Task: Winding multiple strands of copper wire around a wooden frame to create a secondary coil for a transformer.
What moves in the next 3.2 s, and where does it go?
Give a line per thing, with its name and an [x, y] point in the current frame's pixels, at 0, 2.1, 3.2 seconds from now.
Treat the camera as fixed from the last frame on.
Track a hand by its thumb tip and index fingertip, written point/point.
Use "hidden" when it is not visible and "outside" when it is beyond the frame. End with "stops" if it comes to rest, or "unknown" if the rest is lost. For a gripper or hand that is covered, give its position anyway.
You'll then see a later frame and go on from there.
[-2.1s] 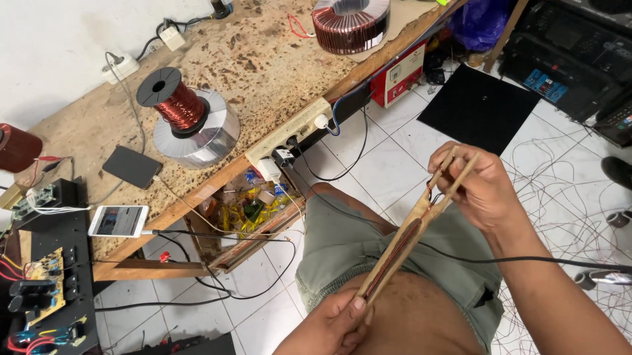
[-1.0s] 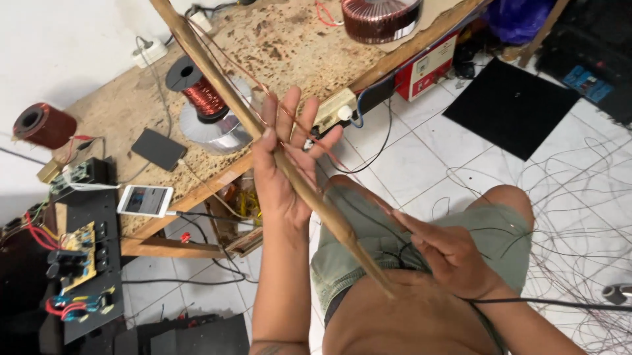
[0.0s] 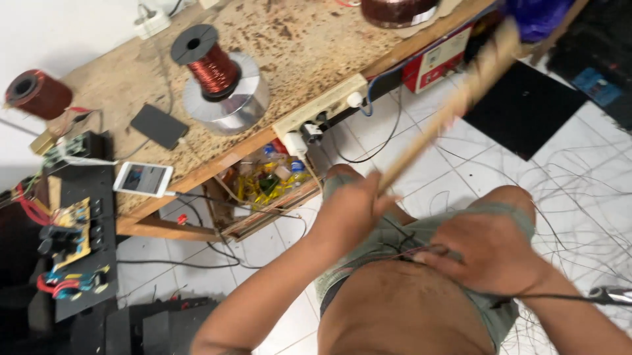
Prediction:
forked wooden winding shuttle: [385, 182] [307, 203] [406, 271]
loose copper wire strands: [420, 251] [576, 284] [518, 174]
left hand: [395, 199]/[377, 185] [327, 220]/[324, 214] [414, 322]/[428, 273]
right hand: [419, 257]/[443, 253] outside [540, 118]/[563, 168]

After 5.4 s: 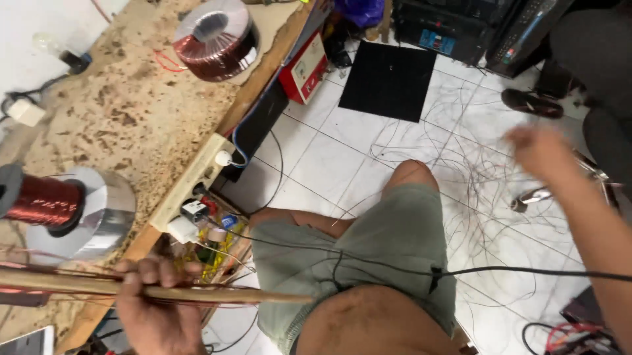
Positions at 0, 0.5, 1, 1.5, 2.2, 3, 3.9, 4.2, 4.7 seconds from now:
forked wooden winding shuttle: [114, 288] [85, 251] [77, 232] [63, 199] [111, 256] [166, 234] [335, 297] [172, 250] [125, 244]
loose copper wire strands: [479, 177] [478, 189] [477, 200] [313, 219] [322, 264] [308, 304] [383, 178] [348, 176] [310, 253]
left hand: [132, 275]/[129, 275] [73, 229]/[69, 251] unknown

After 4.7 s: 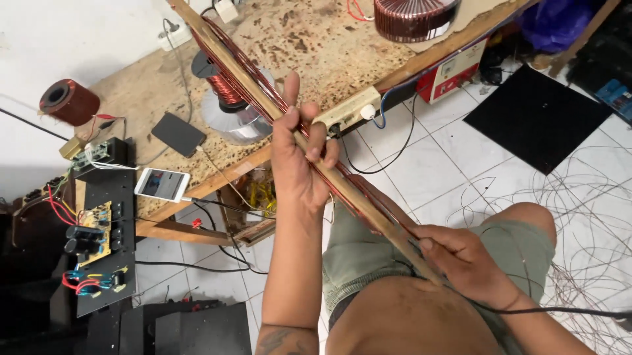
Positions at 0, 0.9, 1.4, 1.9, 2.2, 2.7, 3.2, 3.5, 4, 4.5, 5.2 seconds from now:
forked wooden winding shuttle: [301, 140] [251, 166] [259, 171] [271, 179] [271, 167] [258, 147] [277, 157] [282, 145] [422, 242] [403, 242] [426, 190]
loose copper wire strands: [420, 232] [431, 238] [437, 232] [469, 225] [453, 247] [455, 268] [429, 265] [406, 270] [495, 257] [507, 246] [588, 261]
left hand: [295, 107]/[293, 75] [239, 142]/[232, 112] [246, 150]/[237, 126] [264, 159]/[254, 136] [260, 146]/[255, 123] [250, 119]/[252, 92] [260, 120]/[267, 107] [292, 125]/[305, 135] [426, 266]/[398, 258] [414, 257]/[386, 249] [422, 200]/[404, 205]
right hand: [425, 242]/[405, 228] [426, 246]/[425, 228] [411, 240]/[412, 224] [459, 230]/[463, 228] [462, 246]/[449, 271] [423, 279]/[453, 225] [428, 267]/[411, 248] [413, 278]/[406, 267] [493, 242]/[533, 261] [511, 238]/[532, 255] [575, 257]/[597, 280]

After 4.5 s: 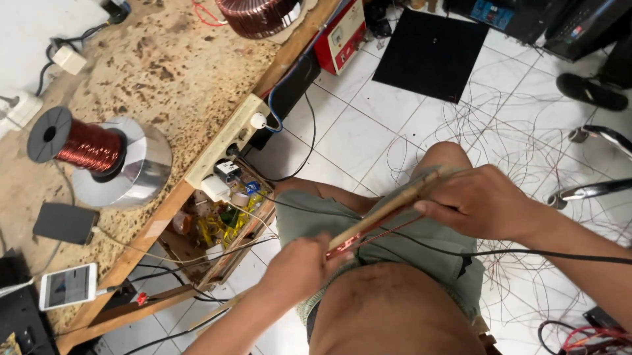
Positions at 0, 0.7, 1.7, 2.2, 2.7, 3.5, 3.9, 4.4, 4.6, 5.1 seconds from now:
forked wooden winding shuttle: [336, 247] [332, 193] [329, 130] [290, 147] [311, 120] [234, 57] [210, 75] stops
loose copper wire strands: [425, 212] [508, 179] [525, 162] [529, 110] [472, 136] [486, 145] [501, 154] [504, 155] [496, 155] [501, 165]
left hand: [350, 257]/[325, 257] [335, 199]/[321, 211] [331, 145]/[317, 152] [301, 169]/[289, 169] [315, 150]/[303, 158] [228, 63]/[228, 55] [305, 88]/[304, 77] [482, 164]/[477, 177] [459, 176]/[453, 174] [428, 173]/[420, 166]
right hand: [424, 204]/[448, 210] [497, 180]/[521, 193] [538, 135]/[542, 140] [564, 74]/[553, 94] [470, 147]/[469, 151] [501, 182]/[504, 165] [500, 183]/[504, 162] [486, 180]/[485, 173] [502, 171]/[506, 169] [530, 180]/[531, 171]

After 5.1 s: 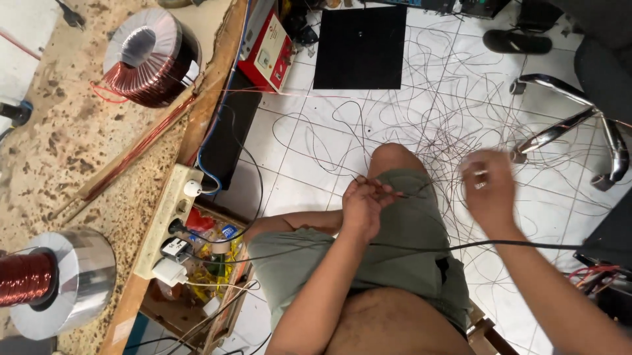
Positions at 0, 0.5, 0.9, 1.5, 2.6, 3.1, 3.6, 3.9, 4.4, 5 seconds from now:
loose copper wire strands: [439, 163] [428, 162] [426, 154] [433, 150] [440, 144] [451, 138] [443, 134] [456, 136] [441, 134] [445, 149]
left hand: [376, 188]/[367, 184] [380, 188]/[370, 176] [360, 189]/[353, 185] [365, 190]/[361, 183] [391, 138]/[371, 130] [403, 111]/[417, 111] [393, 120]/[406, 114] [405, 97]/[421, 90] [386, 111]/[401, 102] [402, 141]/[419, 138]
right hand: [471, 170]/[468, 161] [411, 196]/[415, 198] [457, 164]/[457, 168] [618, 129]/[613, 118] unknown

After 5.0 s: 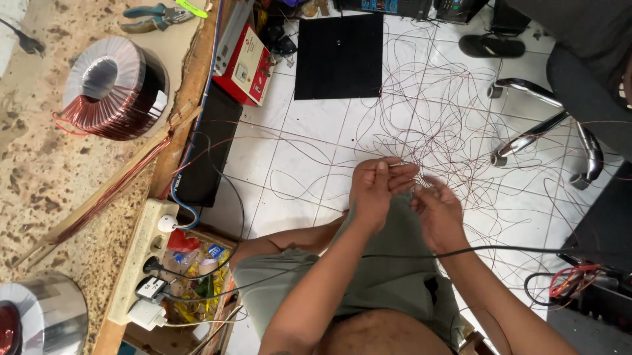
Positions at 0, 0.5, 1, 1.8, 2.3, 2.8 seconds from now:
loose copper wire strands: [425, 168] [426, 167] [426, 164] [415, 167] [409, 158] [388, 156]
left hand: [381, 162]/[398, 158] [393, 169]/[407, 163] [370, 157]/[386, 145] [274, 126]/[286, 117] [139, 142]/[159, 145] [103, 165]/[112, 163]
right hand: [417, 186]/[423, 179] [398, 220]/[407, 224] [436, 184]/[428, 181] [433, 229]/[436, 208] [441, 161]/[433, 152] unknown

